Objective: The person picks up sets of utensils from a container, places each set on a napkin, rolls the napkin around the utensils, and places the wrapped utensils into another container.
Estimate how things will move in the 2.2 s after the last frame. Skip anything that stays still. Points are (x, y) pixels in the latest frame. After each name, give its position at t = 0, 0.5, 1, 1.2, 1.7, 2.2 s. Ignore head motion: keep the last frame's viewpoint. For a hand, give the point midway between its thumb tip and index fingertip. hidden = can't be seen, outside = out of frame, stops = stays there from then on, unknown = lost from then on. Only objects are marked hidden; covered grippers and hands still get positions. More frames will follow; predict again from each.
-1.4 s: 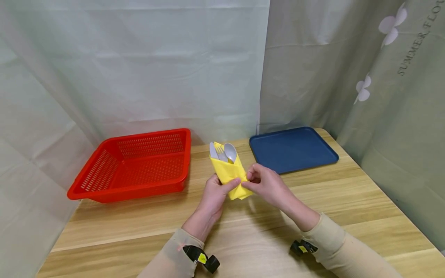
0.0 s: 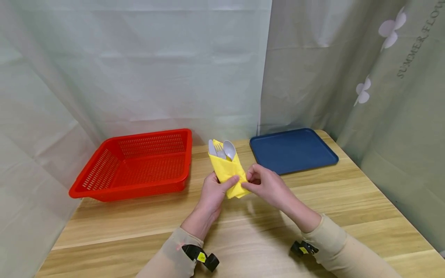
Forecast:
yellow napkin-wrapped utensil bundle: (227, 169) (227, 168) (220, 163) (213, 161) (196, 158) (177, 152)
left hand: (228, 173) (228, 173) (219, 170) (214, 168) (196, 167) (178, 163)
right hand: (237, 183) (236, 184) (234, 186) (232, 185) (219, 185) (205, 186)

